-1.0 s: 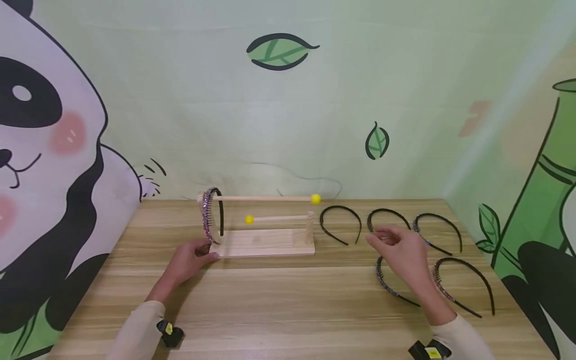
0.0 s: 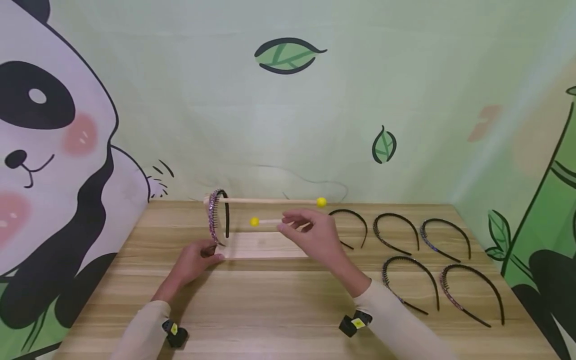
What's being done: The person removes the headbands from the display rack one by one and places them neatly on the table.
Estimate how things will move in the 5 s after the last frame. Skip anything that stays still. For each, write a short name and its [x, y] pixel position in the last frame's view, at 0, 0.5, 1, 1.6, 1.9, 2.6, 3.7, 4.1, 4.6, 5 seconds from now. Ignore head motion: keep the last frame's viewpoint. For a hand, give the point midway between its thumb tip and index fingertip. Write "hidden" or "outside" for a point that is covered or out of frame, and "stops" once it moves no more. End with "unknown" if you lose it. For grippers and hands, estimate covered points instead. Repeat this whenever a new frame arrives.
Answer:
purple rhinestone headband: [218, 216] [218, 216] [218, 216] [217, 215] [217, 215] [224, 206] [250, 190] [269, 187] [295, 186] [313, 187]
right hand: [278, 219] [238, 216] [220, 211] [212, 212] [214, 213] [222, 205] [249, 191] [266, 189] [290, 187] [306, 187]

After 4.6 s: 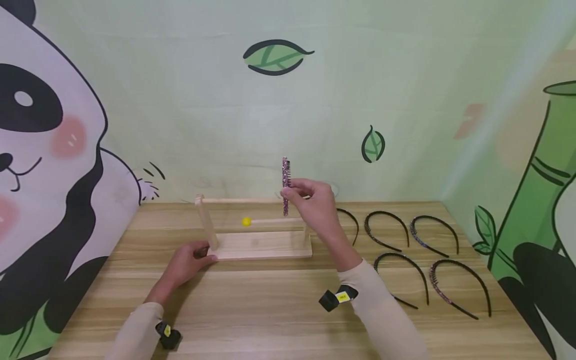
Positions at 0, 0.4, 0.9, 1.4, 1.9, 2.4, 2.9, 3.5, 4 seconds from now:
purple rhinestone headband: [286, 186] [304, 186] [322, 190] [336, 202] [343, 226] [345, 252] [345, 267] [346, 273] [346, 273]
right hand: [281, 186] [296, 187] [308, 188] [320, 195] [325, 215] [324, 237] [320, 250] [319, 255] [317, 256]

